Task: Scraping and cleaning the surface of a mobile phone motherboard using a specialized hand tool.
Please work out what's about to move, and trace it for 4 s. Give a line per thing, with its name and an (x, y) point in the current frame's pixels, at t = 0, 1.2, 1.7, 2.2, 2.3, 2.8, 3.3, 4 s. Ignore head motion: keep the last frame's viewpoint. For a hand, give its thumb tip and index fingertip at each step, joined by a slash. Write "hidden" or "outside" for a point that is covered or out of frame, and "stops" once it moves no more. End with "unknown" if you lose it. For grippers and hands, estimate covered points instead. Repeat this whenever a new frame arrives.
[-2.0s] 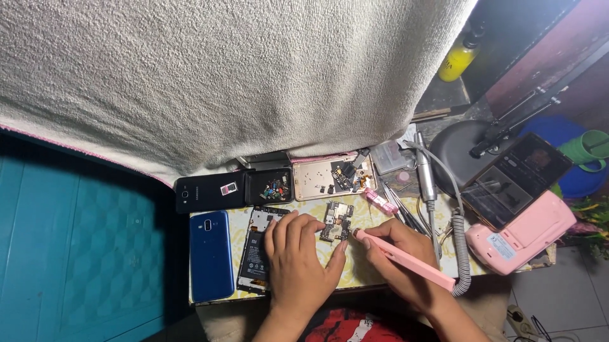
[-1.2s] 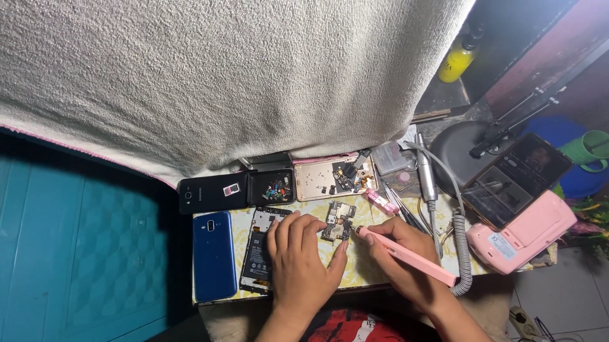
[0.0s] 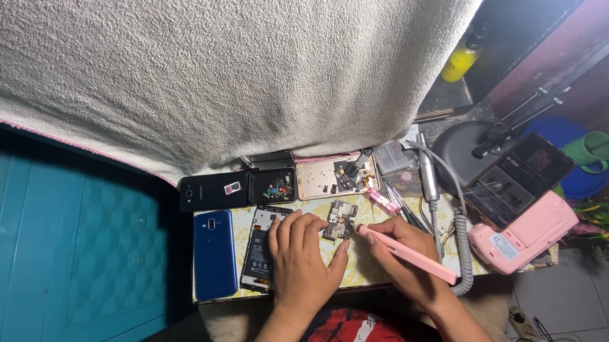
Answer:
pink pen-shaped hand tool: (407, 254) (397, 270) (397, 267) (395, 272) stops
right hand: (370, 237)/(367, 235) (365, 256)/(365, 243) stops

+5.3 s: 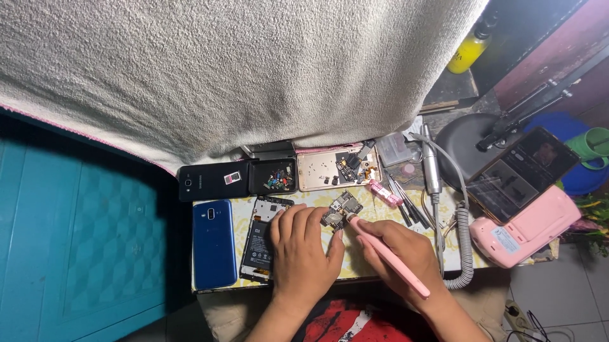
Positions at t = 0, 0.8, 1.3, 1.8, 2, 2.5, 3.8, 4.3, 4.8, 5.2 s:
left hand: (337, 234)/(326, 212) (337, 232)/(325, 212) (338, 232)/(326, 211) (335, 232)/(325, 209) (333, 231)/(324, 207) (336, 229)/(321, 200) (337, 227)/(325, 202) stops

